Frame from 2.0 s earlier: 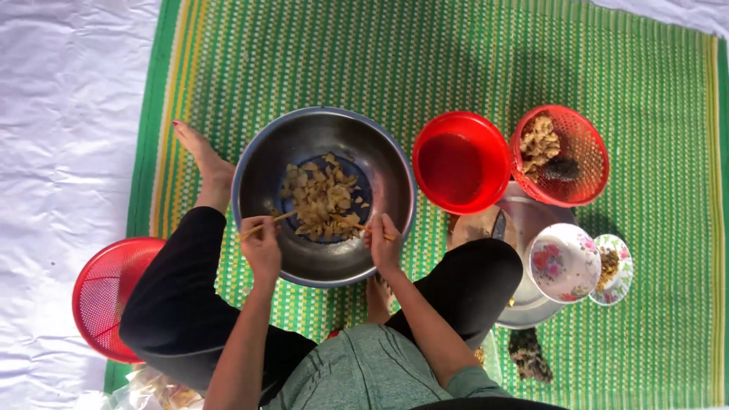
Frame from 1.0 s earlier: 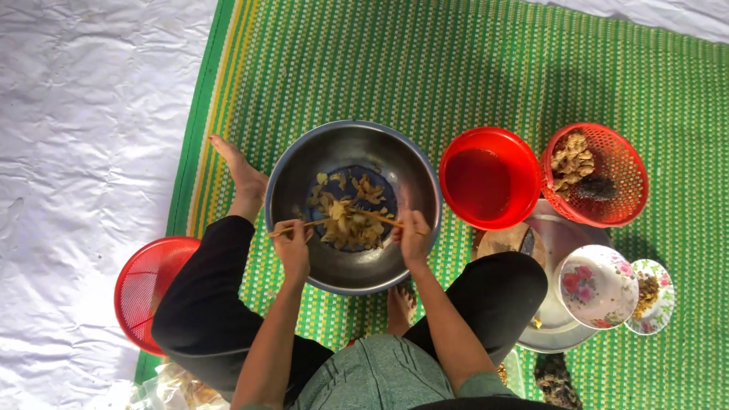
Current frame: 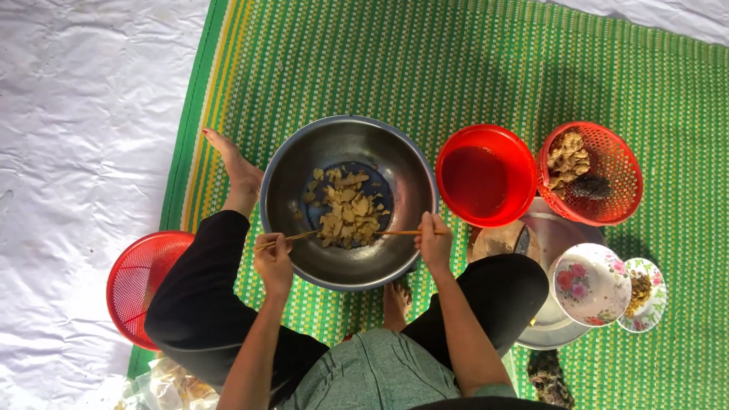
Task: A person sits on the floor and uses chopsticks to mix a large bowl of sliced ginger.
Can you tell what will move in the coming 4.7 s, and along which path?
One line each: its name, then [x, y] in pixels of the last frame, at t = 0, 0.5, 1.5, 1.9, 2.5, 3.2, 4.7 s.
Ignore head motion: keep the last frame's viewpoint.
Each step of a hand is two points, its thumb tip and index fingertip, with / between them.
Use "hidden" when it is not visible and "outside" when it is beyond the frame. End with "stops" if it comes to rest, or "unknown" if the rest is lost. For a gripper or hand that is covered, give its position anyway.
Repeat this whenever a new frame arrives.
wooden chopstick: [287, 239] [288, 219] [294, 245] [283, 224] [286, 232] [299, 212] [296, 221]
wooden chopstick: [410, 232] [413, 216] [403, 235] [399, 218] [403, 231] [389, 212] [388, 219]
left hand: [283, 235]/[284, 237] [283, 216]/[285, 218] [290, 238]/[292, 240] [276, 224]/[277, 224] [279, 230]/[281, 230] [295, 207]/[297, 211] [295, 218]/[295, 220]
right hand: [426, 212]/[419, 230] [429, 198]/[421, 215] [421, 217]/[414, 232] [416, 209]/[406, 222] [427, 216]/[418, 230] [416, 200]/[407, 213] [404, 205]/[396, 218]

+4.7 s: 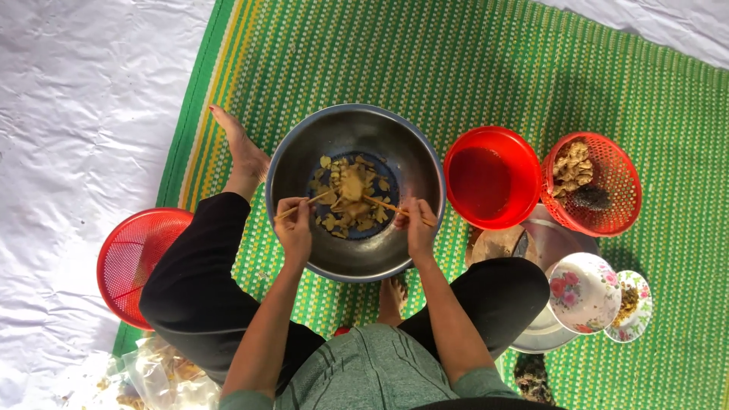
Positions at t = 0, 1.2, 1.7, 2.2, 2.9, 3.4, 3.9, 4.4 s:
wooden chopstick: [305, 203] [346, 216] [361, 164] [347, 173] [341, 176] [352, 193] [351, 205] [373, 164]
wooden chopstick: [396, 210] [358, 222] [363, 161] [349, 170] [342, 172] [352, 189] [351, 202] [373, 160]
pile of sliced ginger: [351, 195] [350, 184] [336, 194] [327, 204] [328, 211] [327, 212] [320, 216] [326, 211]
left hand: [304, 200]/[304, 202] [351, 220]/[347, 211] [401, 193]/[394, 174] [192, 104]/[195, 116] [200, 104]/[204, 116] [198, 101]/[201, 115] [275, 139]/[207, 109] [207, 105]/[204, 114]
right hand: [413, 197]/[404, 210] [349, 223]/[351, 213] [359, 168]/[367, 169] [347, 175]/[350, 172] [335, 176]/[340, 176] [342, 201]/[344, 201] [341, 209]/[341, 207] [369, 164]/[372, 166]

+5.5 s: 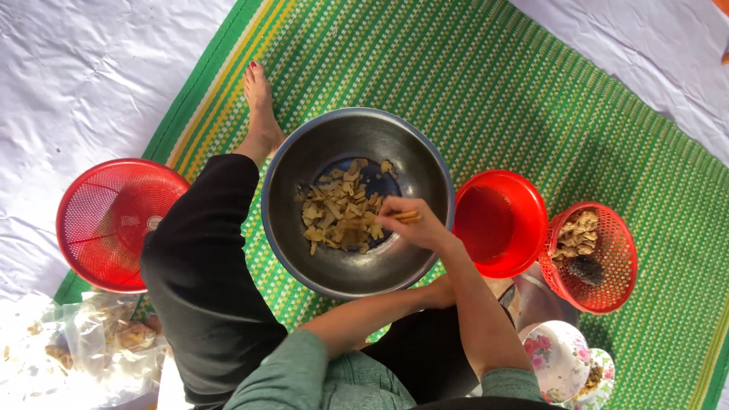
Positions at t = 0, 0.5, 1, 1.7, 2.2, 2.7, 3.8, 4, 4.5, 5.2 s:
wooden chopstick: [390, 220] [431, 181] [376, 218] [368, 256] [403, 187] [371, 220] [416, 222] [410, 256] [445, 216] [427, 217]
wooden chopstick: [391, 216] [432, 178] [378, 217] [371, 254] [406, 186] [373, 219] [419, 220] [412, 253] [448, 215] [429, 214]
pile of sliced ginger: [344, 208] [361, 202] [362, 191] [359, 192] [361, 194] [362, 193] [367, 196] [368, 197] [376, 199] [375, 202]
left hand: [314, 107]/[258, 71] [376, 280]/[381, 265] [324, 149]/[317, 136] [335, 137]/[333, 127] [336, 140]/[333, 132] [334, 142]/[332, 133] [337, 149]/[335, 140] [339, 150]/[336, 140] [340, 154]/[337, 145] [342, 156]/[340, 147]
right hand: [379, 223]/[382, 221] [422, 179]/[424, 182] [360, 208]/[363, 215] [357, 244]/[358, 244] [397, 186]/[401, 189] [365, 226]/[366, 222] [409, 220]/[410, 219] [394, 247]/[396, 245] [439, 216]/[441, 217] [420, 214]/[424, 214]

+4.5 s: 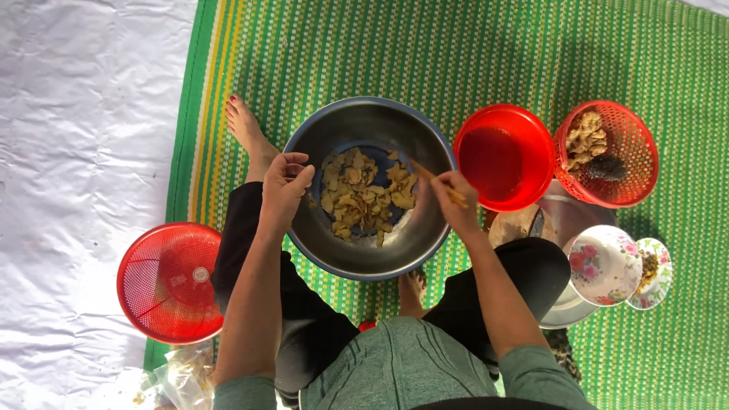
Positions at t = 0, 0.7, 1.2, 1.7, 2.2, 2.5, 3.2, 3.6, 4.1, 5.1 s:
wooden chopstick: [436, 183] [420, 191] [411, 246] [390, 172] [394, 247] [430, 217] [373, 211] [366, 188] [398, 228] [373, 201]
wooden chopstick: [439, 181] [421, 187] [412, 242] [391, 169] [395, 243] [431, 213] [374, 207] [368, 185] [400, 225] [373, 198]
left hand: [311, 168]/[306, 160] [314, 169]/[309, 161] [316, 171]/[311, 162] [313, 173]/[308, 162] [314, 172]/[310, 163] [313, 175]/[309, 164] [313, 183]/[308, 171] [317, 187]/[311, 176] [315, 211]/[310, 200] [312, 219]/[305, 208]
right hand: [430, 185]/[433, 186] [412, 191]/[416, 189] [398, 244]/[399, 239] [379, 171]/[385, 173] [381, 238]/[382, 239] [418, 206]/[419, 209] [361, 206]/[362, 208] [352, 178]/[355, 179] [385, 233]/[384, 231] [368, 199]/[370, 204]

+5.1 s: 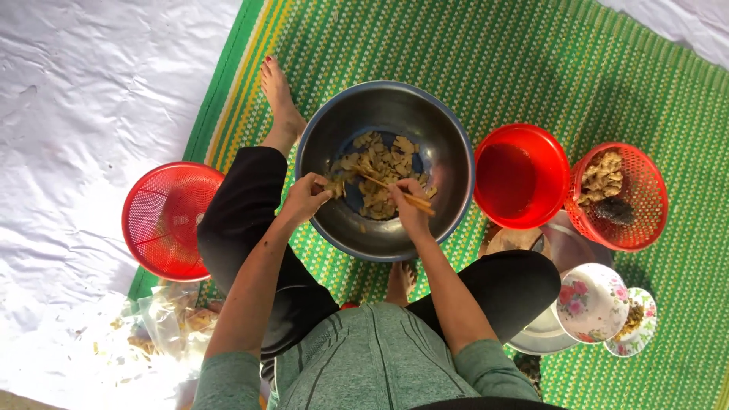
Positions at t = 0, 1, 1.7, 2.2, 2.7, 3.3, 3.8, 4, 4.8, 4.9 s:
wooden chopstick: [393, 191] [350, 230] [341, 199] [369, 213] [393, 245] [415, 279] [403, 298] [397, 295] [382, 270] [387, 265]
wooden chopstick: [394, 188] [415, 226] [418, 197] [381, 219] [395, 242] [418, 278] [406, 297] [399, 293] [384, 268] [390, 263]
left hand: [328, 195]/[324, 184] [357, 228]/[367, 213] [354, 192]/[355, 194] [377, 224]/[375, 223] [314, 267]/[315, 252] [386, 273]/[373, 255] [383, 257]/[373, 249] [376, 255]/[370, 257] [391, 268]/[380, 257] [390, 266]/[381, 255]
right hand: [388, 188]/[390, 193] [410, 216]/[413, 221] [425, 183]/[410, 195] [372, 221]/[374, 210] [396, 233]/[397, 237] [418, 272]/[416, 268] [399, 291]/[398, 285] [392, 290]/[392, 283] [374, 266]/[372, 260] [381, 256]/[377, 251]

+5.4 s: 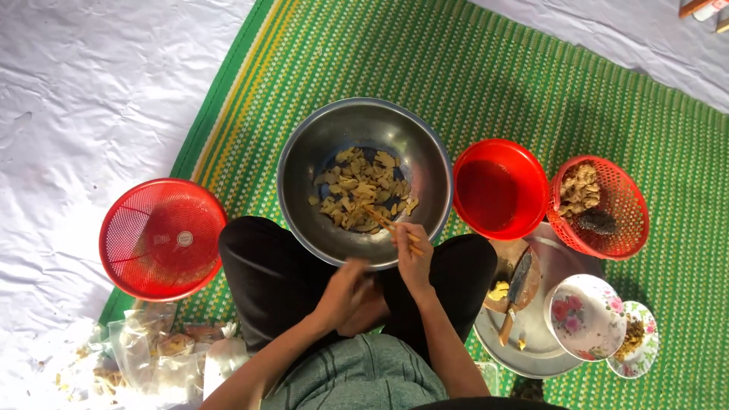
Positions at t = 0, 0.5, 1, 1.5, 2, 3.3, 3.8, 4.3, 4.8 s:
wooden chopstick: [393, 230] [319, 219] [313, 212] [319, 199] [317, 205] [311, 223] [308, 207] [306, 190] [304, 220]
wooden chopstick: [394, 227] [407, 230] [398, 241] [406, 202] [411, 230] [395, 248] [400, 243] [406, 233] [400, 255]
left hand: [373, 284]/[374, 272] [327, 229]/[334, 221] [327, 213]/[327, 214] [327, 191]/[327, 192] [314, 206]/[314, 207] [313, 221]/[314, 220] [312, 207]/[313, 208] [310, 190]/[312, 193] [317, 220]/[319, 222]
right hand: [398, 227]/[394, 227] [412, 226]/[405, 233] [395, 228]/[389, 241] [403, 207]/[402, 206] [403, 222]/[403, 233] [391, 242]/[390, 249] [404, 240]/[399, 246] [399, 226]/[396, 232] [395, 247]/[393, 254]

